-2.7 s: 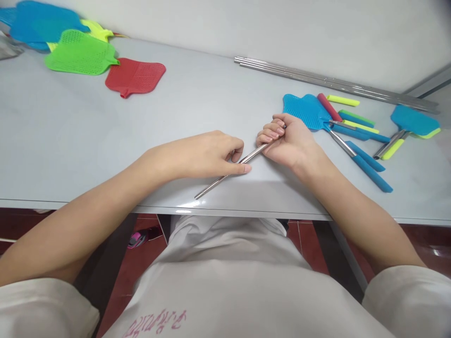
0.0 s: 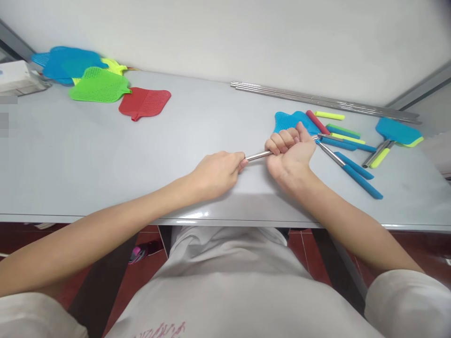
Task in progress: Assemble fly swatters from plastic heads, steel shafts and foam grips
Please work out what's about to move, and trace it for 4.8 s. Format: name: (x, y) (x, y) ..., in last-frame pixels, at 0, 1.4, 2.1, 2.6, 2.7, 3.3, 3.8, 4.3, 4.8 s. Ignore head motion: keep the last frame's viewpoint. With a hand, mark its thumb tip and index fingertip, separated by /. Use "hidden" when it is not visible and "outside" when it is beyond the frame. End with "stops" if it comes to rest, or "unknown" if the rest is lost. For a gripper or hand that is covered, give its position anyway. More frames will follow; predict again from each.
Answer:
telescopic steel shaft: (264, 154) (277, 141) (276, 141) (276, 141) (276, 141) (272, 144) (265, 154) (271, 147) (270, 148)
left hand: (245, 163)/(236, 174) (254, 153)/(245, 167) (249, 151)/(235, 166) (247, 151)/(235, 167) (247, 151)/(235, 167) (246, 158)/(235, 172) (250, 169)/(233, 177) (250, 159)/(235, 170) (250, 160)/(235, 172)
right hand: (305, 119)/(296, 144) (315, 109)/(320, 127) (316, 108)/(320, 129) (318, 106)/(320, 129) (317, 107)/(319, 129) (308, 111)/(312, 130) (291, 117)/(299, 135) (304, 112)/(307, 134) (303, 111)/(305, 134)

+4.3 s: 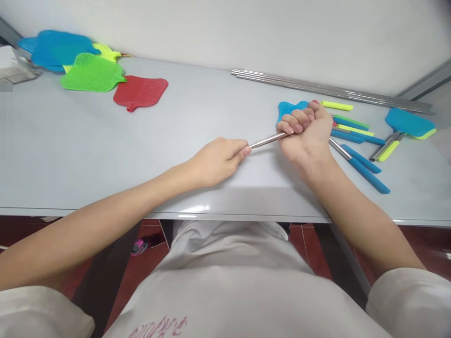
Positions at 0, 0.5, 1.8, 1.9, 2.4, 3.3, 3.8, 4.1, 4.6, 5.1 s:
telescopic steel shaft: (274, 138) (272, 139) (265, 146) (264, 147) (261, 149) (259, 150) stops
left hand: (251, 151)/(236, 163) (252, 152)/(236, 165) (251, 161)/(234, 171) (251, 162)/(234, 172) (251, 164)/(233, 174) stops
right hand: (310, 100)/(312, 124) (309, 99)/(310, 124) (297, 107)/(306, 125) (295, 109)/(304, 125) (291, 111)/(299, 127) (285, 114)/(296, 129) stops

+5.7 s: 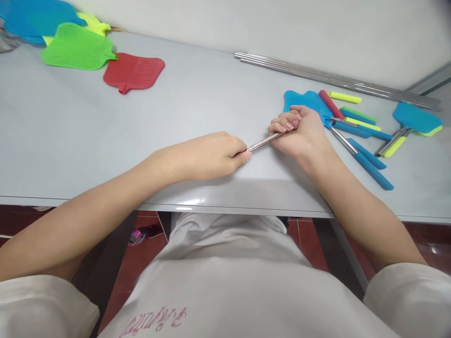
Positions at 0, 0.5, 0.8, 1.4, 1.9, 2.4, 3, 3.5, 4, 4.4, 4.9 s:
telescopic steel shaft: (261, 143) (261, 143) (260, 143) (258, 145) (258, 146) (262, 133) (270, 132) (268, 139) (269, 139) (268, 135) (270, 132)
left hand: (252, 159)/(231, 168) (252, 160)/(232, 169) (251, 160)/(231, 169) (250, 162)/(232, 170) (250, 163)/(229, 170) (239, 144)/(223, 156) (244, 141)/(233, 155) (247, 145)/(236, 160) (249, 146)/(240, 161) (250, 142)/(241, 158) (255, 139)/(244, 157)
right hand: (289, 106)/(300, 121) (289, 108)/(301, 121) (289, 108)/(300, 121) (285, 107)/(299, 121) (282, 111)/(294, 122) (296, 110)/(302, 124) (307, 107)/(309, 124) (307, 108)/(305, 130) (317, 101)/(308, 128) (313, 97)/(306, 122) (311, 96)/(311, 117)

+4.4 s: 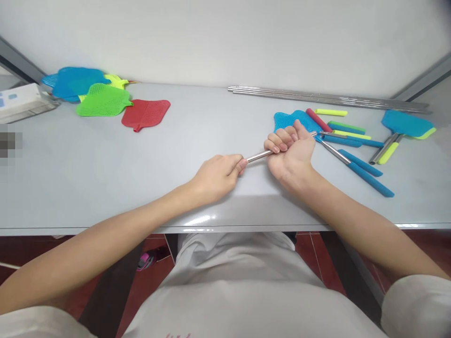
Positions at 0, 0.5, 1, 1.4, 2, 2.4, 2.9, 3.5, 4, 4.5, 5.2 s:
telescopic steel shaft: (263, 155) (264, 152) (264, 153) (264, 153) (263, 155) (261, 158) (261, 161) (261, 163) (260, 163) (260, 163) (255, 174)
left hand: (247, 163)/(240, 177) (250, 160)/(243, 176) (251, 161)/(245, 177) (251, 161)/(245, 176) (252, 161)/(242, 178) (253, 166)/(241, 182) (253, 170)/(235, 184) (255, 173)/(234, 183) (254, 173)/(234, 184) (254, 173)/(234, 183) (256, 174)/(238, 185)
right hand: (298, 119)/(296, 141) (296, 118)/(299, 136) (294, 118)/(300, 135) (293, 119)/(299, 135) (288, 125)/(295, 136) (283, 128)/(292, 138) (280, 129)/(289, 139) (275, 133)/(285, 142) (275, 133)/(285, 142) (275, 133)/(285, 142) (261, 140)/(274, 149)

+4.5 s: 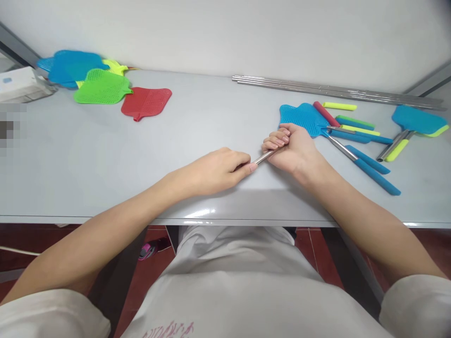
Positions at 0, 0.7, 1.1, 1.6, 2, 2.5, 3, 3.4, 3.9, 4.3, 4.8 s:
telescopic steel shaft: (264, 157) (258, 168) (258, 170) (258, 165) (259, 164) (260, 165) (261, 164) stops
left hand: (257, 167)/(236, 177) (259, 167)/(240, 179) (262, 169)/(246, 180) (260, 170)/(244, 180) (259, 172)/(244, 180) (258, 175)/(242, 183) (259, 174)/(242, 181) (266, 172)/(249, 179) stops
right hand: (280, 126)/(290, 136) (265, 133)/(278, 143) (262, 133)/(275, 145) (266, 130)/(278, 142) (268, 130)/(281, 143) (272, 133)/(284, 145) (276, 131)/(287, 143) (277, 129)/(288, 144) (274, 130)/(287, 144) (274, 128)/(287, 142) (274, 126)/(289, 141)

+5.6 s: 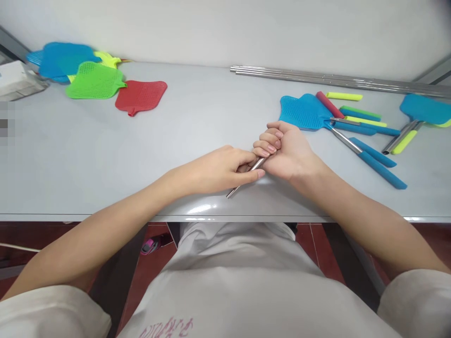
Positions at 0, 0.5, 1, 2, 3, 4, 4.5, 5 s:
telescopic steel shaft: (258, 163) (257, 165) (257, 165) (255, 166) (255, 167) (255, 167) (255, 166) (264, 152)
left hand: (264, 174)/(242, 181) (262, 176)/(240, 181) (262, 177)/(239, 182) (262, 179)/(239, 182) (263, 179)/(239, 183) (262, 179)/(238, 182) (263, 179)/(238, 181) (258, 164)/(235, 173)
right hand: (267, 125)/(282, 139) (264, 126)/(281, 139) (262, 127)/(279, 140) (260, 127)/(277, 139) (261, 127)/(276, 140) (260, 128)/(276, 139) (260, 128)/(276, 139) (278, 118)/(290, 131)

